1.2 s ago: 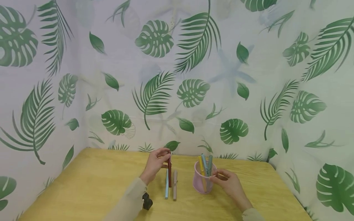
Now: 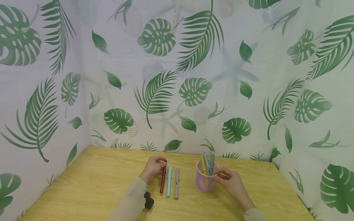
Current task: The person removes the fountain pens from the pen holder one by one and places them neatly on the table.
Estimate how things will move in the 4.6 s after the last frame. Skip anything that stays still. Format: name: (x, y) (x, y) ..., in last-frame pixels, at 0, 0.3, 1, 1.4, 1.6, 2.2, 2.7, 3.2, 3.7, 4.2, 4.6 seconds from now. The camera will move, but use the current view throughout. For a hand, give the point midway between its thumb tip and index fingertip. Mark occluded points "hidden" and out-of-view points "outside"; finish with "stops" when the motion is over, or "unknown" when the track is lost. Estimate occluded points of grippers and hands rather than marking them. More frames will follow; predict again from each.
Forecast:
left hand: (173, 157) (172, 160) (171, 161) (171, 162) (171, 163) (171, 162) (171, 160) (176, 154) (182, 152) (190, 152) (194, 151)

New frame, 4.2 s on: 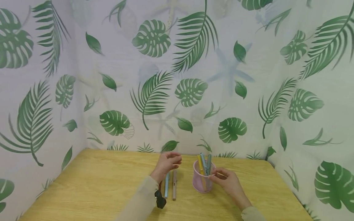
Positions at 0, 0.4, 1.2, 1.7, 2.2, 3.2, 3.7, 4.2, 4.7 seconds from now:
yellow fountain pen: (201, 169) (201, 169) (201, 169) (201, 169) (201, 169) (200, 170) (199, 170) (196, 164) (193, 160)
left hand: (186, 152) (191, 152) (199, 153) (201, 152) (202, 153) (201, 154) (200, 153) (196, 146) (193, 144)

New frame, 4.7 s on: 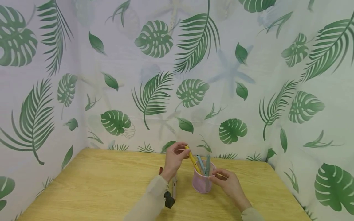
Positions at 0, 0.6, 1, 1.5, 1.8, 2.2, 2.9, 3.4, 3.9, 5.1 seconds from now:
yellow fountain pen: (194, 161) (189, 158) (184, 158) (177, 163) (172, 162) (167, 164) (160, 168) (158, 170) (157, 171) (153, 179)
left hand: (194, 144) (186, 140) (181, 141) (177, 145) (174, 146) (171, 147) (166, 148) (165, 152) (166, 154) (163, 163)

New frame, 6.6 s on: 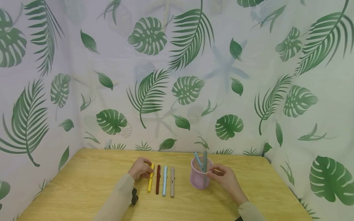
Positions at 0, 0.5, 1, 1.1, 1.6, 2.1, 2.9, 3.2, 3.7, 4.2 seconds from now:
left hand: (160, 162) (160, 162) (161, 156) (162, 156) (164, 152) (169, 149) (178, 150) (181, 149) (186, 150) (186, 149)

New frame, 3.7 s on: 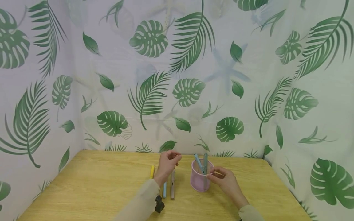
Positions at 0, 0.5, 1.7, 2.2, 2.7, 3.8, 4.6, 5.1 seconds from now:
light blue fountain pen: (201, 167) (201, 167) (201, 167) (201, 167) (201, 167) (197, 163) (191, 157) (182, 156)
left hand: (186, 152) (187, 151) (197, 152) (199, 152) (201, 152) (197, 145) (189, 138) (181, 138)

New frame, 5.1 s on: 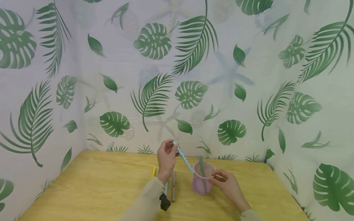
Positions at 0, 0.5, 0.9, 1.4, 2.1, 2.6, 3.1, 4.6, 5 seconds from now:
light blue fountain pen: (184, 158) (174, 160) (168, 164) (160, 165) (155, 168) (152, 168) (149, 168) (145, 178) (145, 179)
left hand: (182, 140) (174, 142) (169, 144) (162, 146) (159, 146) (159, 148) (157, 148) (156, 159) (156, 161)

